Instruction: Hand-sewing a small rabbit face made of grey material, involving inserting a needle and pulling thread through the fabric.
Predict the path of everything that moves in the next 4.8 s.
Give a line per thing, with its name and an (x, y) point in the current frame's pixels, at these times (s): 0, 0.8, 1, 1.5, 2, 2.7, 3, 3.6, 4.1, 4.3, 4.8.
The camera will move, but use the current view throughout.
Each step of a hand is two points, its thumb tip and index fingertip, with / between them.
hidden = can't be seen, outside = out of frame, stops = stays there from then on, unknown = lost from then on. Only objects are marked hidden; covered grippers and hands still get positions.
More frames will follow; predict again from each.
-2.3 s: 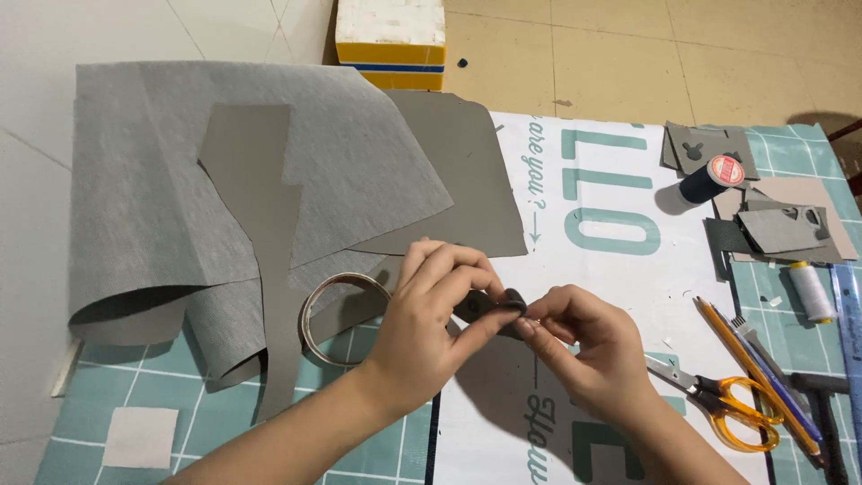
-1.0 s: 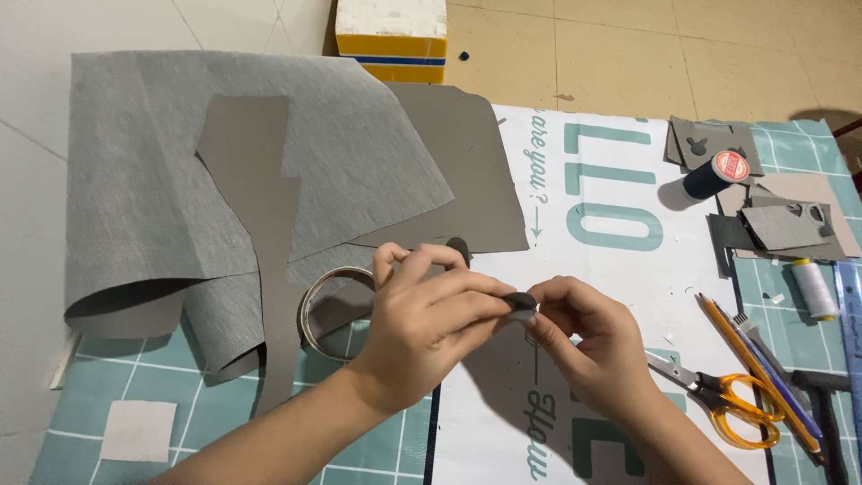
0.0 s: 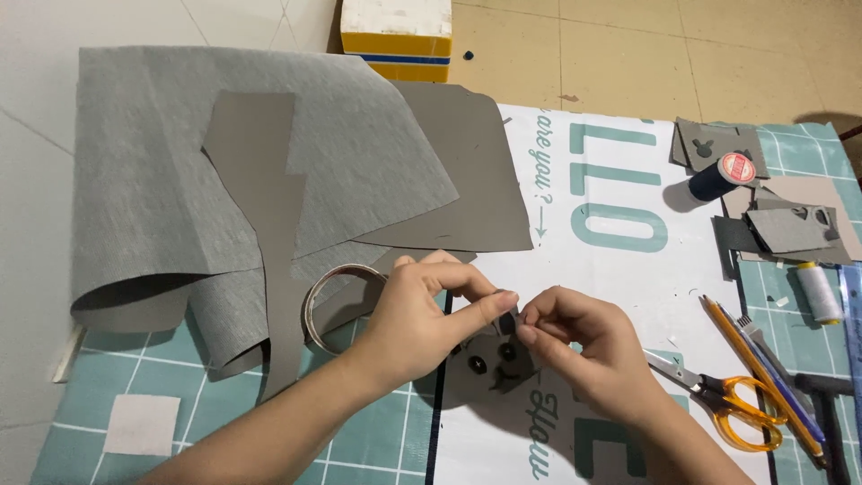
grey fabric rabbit face: (496, 356) (508, 319) (511, 322) (512, 332) (511, 336) (499, 342) (520, 354) (544, 326) stops
sewing needle with black thread: hidden hidden hidden (534, 294) (533, 293) (528, 309) (531, 306) (575, 288) (567, 347) (565, 357) (562, 359)
left hand: (514, 303)/(501, 317) (522, 317)/(498, 249) (525, 303)/(517, 290) (516, 305)/(518, 301) (514, 303)/(514, 305) (519, 312)/(514, 270) (518, 309)/(517, 307) (521, 322)/(523, 311) (510, 340)/(532, 342) (522, 344)/(529, 351) (517, 340)/(528, 352)
right hand: (525, 331)/(530, 337) (538, 310)/(538, 322) (539, 308)/(537, 318) (537, 309)/(533, 319) (537, 307)/(532, 317) (535, 320)/(532, 330) (548, 309)/(540, 301) (619, 296)/(611, 295) (612, 325)/(571, 343) (608, 344)/(577, 345) (607, 342)/(575, 349)

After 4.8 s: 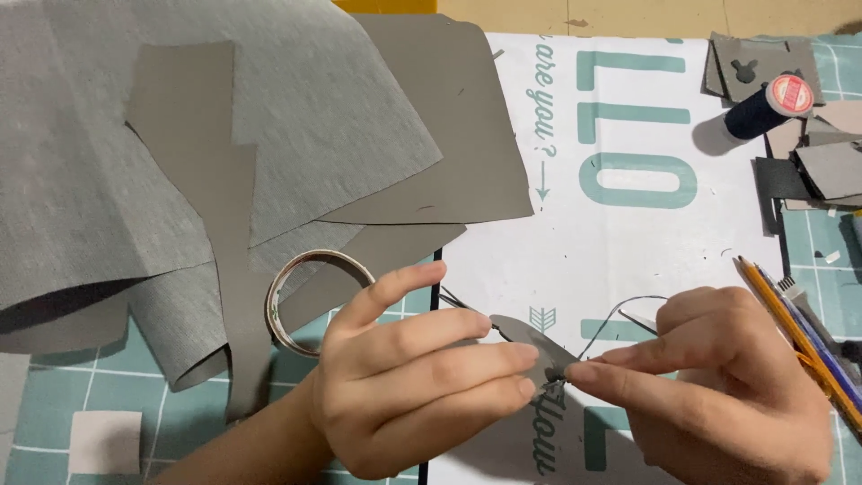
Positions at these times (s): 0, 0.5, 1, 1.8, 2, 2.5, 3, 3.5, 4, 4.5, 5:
grey fabric rabbit face: (536, 348) (544, 383) (549, 419) (528, 370) (537, 374) (515, 365) (516, 363) (520, 362) (527, 368) (497, 369) (506, 383)
sewing needle with black thread: (562, 376) (546, 334) (531, 324) (509, 284) (511, 287) (499, 285) (497, 288) (500, 283) (506, 288) (486, 281) (500, 317)
left hand: (494, 382)/(513, 385) (522, 344)/(518, 333) (518, 334)/(518, 326) (499, 299)/(501, 289) (503, 305)/(499, 292) (495, 296)/(489, 287) (491, 298)/(488, 294) (497, 291)/(492, 285) (503, 294)/(495, 291) (482, 280)/(482, 280) (500, 310)/(485, 316)
right hand: (620, 354)/(578, 363) (581, 310)/(562, 325) (539, 331)/(542, 336) (508, 308)/(509, 300) (511, 313)/(514, 307) (487, 308)/(490, 296) (495, 309)/(494, 300) (492, 306)/(495, 294) (496, 305)/(496, 293) (567, 262)/(553, 262) (510, 325)/(508, 314)

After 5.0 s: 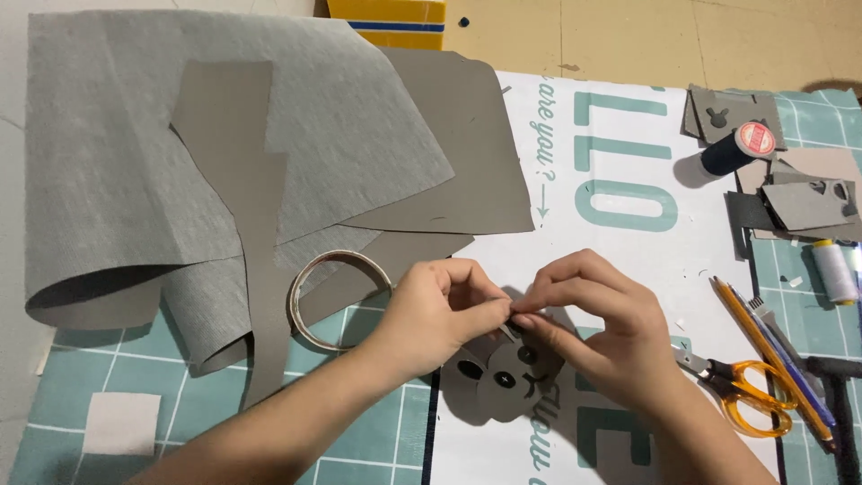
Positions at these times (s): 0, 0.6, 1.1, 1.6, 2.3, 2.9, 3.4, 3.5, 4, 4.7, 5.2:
grey fabric rabbit face: (513, 373) (512, 371) (511, 379) (522, 411) (521, 443) (523, 388) (516, 396) (517, 380) (532, 345) (560, 320) (554, 309)
sewing needle with black thread: (512, 311) (512, 302) (563, 278) (677, 245) (741, 232) (744, 216) (729, 204) (693, 211) (572, 275) (573, 339) (566, 345)
left hand: (510, 308)/(496, 313) (505, 303)/(495, 310) (519, 318)/(511, 324) (527, 356)/(533, 352) (533, 387)/(536, 390) (521, 330)/(526, 337) (520, 329)/(524, 336) (518, 313)/(520, 323) (518, 295)/(524, 287) (506, 335)/(537, 330) (517, 338)/(536, 334)
right hand: (520, 319)/(519, 308) (528, 300)/(526, 302) (581, 266)/(584, 269) (652, 224)/(673, 224) (691, 246)/(742, 226) (715, 207)/(741, 218) (721, 208)/(724, 208) (690, 219)/(693, 213) (588, 269)/(583, 276) (614, 302)/(598, 332) (603, 314)/(589, 334)

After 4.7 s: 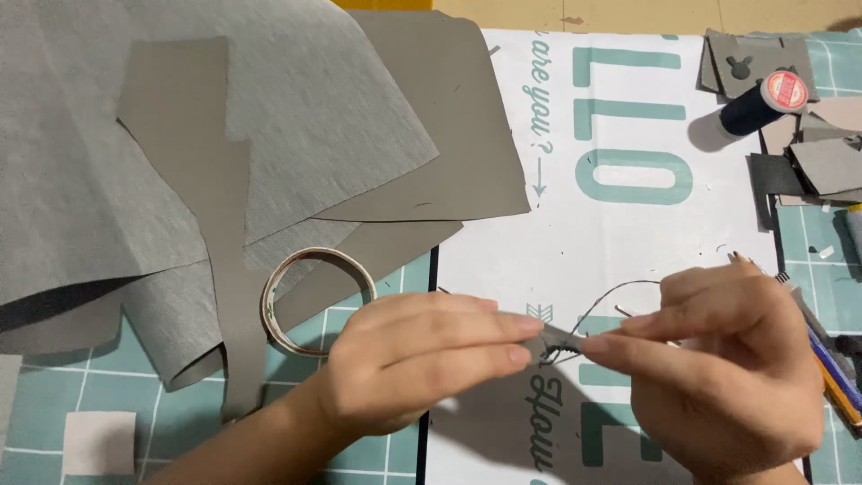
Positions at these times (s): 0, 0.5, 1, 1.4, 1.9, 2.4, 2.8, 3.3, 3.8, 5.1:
grey fabric rabbit face: (547, 339) (540, 325) (543, 337) (529, 398) (532, 381) (517, 390) (515, 380) (512, 384) (509, 380) (505, 411)
sewing needle with black thread: (568, 348) (561, 353) (554, 353) (539, 314) (516, 297) (504, 291) (500, 283) (501, 287) (501, 285) (610, 248)
left hand: (481, 362)/(521, 350) (497, 362)/(520, 355) (477, 365)/(524, 347) (512, 322)/(518, 308) (501, 308)/(489, 312) (501, 309)/(487, 310) (498, 299)/(484, 300) (496, 303)/(482, 305) (492, 293)/(476, 298) (516, 334)/(496, 335)
right hand: (615, 303)/(597, 340) (604, 315)/(587, 342) (605, 313)/(583, 340) (555, 305)/(549, 311) (529, 308)/(521, 309) (515, 311)/(513, 311) (513, 307)/(504, 307) (502, 322)/(504, 316) (507, 307)/(493, 287) (618, 243)/(611, 246)

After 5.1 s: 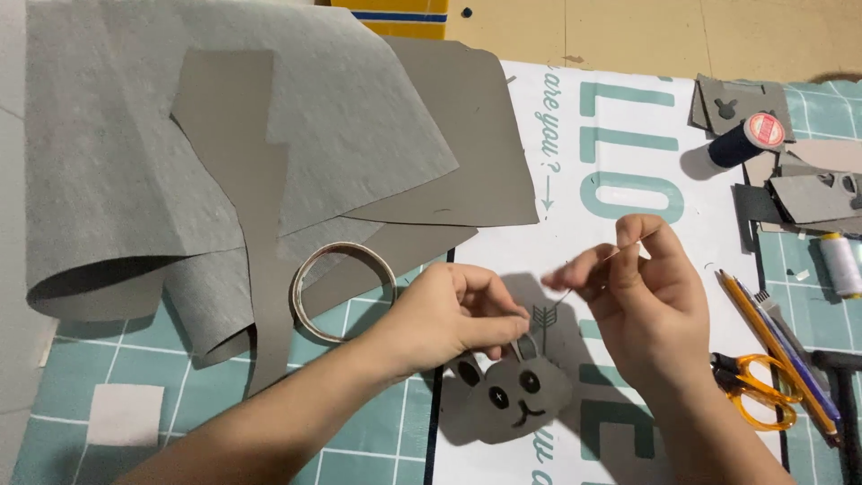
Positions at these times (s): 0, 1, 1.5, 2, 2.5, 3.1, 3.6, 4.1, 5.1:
grey fabric rabbit face: (517, 395) (539, 428) (537, 431) (523, 368) (524, 342) (524, 342) (529, 334) (570, 314) (563, 330)
sewing needle with black thread: (616, 252) (703, 226) (774, 206) (837, 223) (627, 228) (535, 296) (706, 203) (602, 317) (572, 360)
left hand: (529, 326)/(511, 326) (548, 369)/(554, 363) (545, 373)/(554, 368) (522, 310)/(528, 308) (505, 277)/(516, 279) (521, 289)/(520, 291) (514, 283)/(517, 277) (522, 323)/(538, 327) (537, 369)/(538, 367)
right hand: (623, 247)/(617, 250) (678, 215)/(698, 223) (705, 231)/(751, 217) (811, 229)/(815, 226) (629, 241)/(603, 225) (541, 307)/(554, 323) (705, 234)/(688, 203) (652, 285)/(614, 317) (612, 335)/(586, 339)

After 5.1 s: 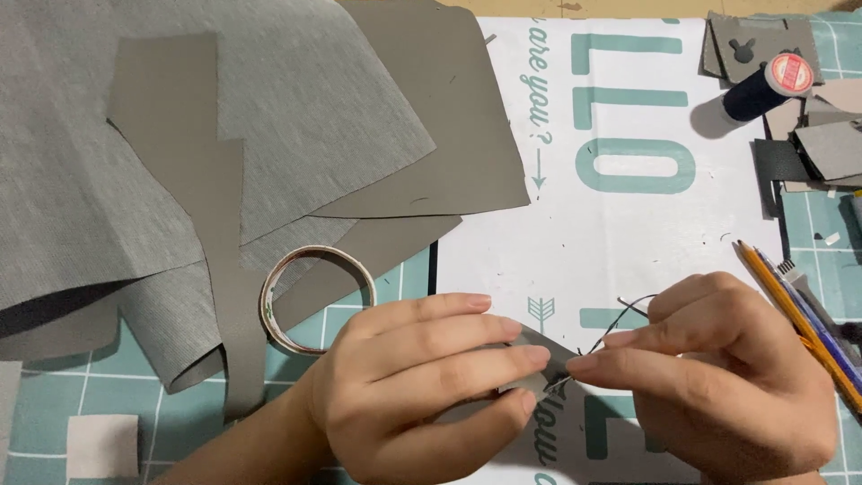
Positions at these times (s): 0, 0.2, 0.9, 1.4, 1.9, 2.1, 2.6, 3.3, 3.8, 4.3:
grey fabric rabbit face: (541, 356) (540, 355) (538, 337) (518, 373) (533, 411) (533, 404) (516, 382) (525, 360) (530, 378) (523, 380)
sewing needle with black thread: (559, 379) (556, 380) (546, 331) (528, 302) (530, 311) (527, 308) (509, 286) (505, 267) (510, 275) (508, 277)
left hand: (509, 409)/(513, 401) (514, 402)/(513, 399) (524, 343)/(518, 328) (505, 316)/(513, 314) (519, 320)/(518, 322) (516, 319)/(509, 322) (496, 287)/(498, 291) (492, 273)/(493, 280) (504, 294)/(486, 302) (503, 296)/(491, 297)
right hand: (604, 348)/(576, 352) (612, 339)/(576, 361) (607, 292)/(560, 318) (564, 289)/(545, 300) (537, 312)/(531, 321) (529, 311)/(531, 320) (506, 336)/(508, 313) (511, 318)/(509, 283) (515, 302)/(515, 304) (517, 299)/(542, 268)

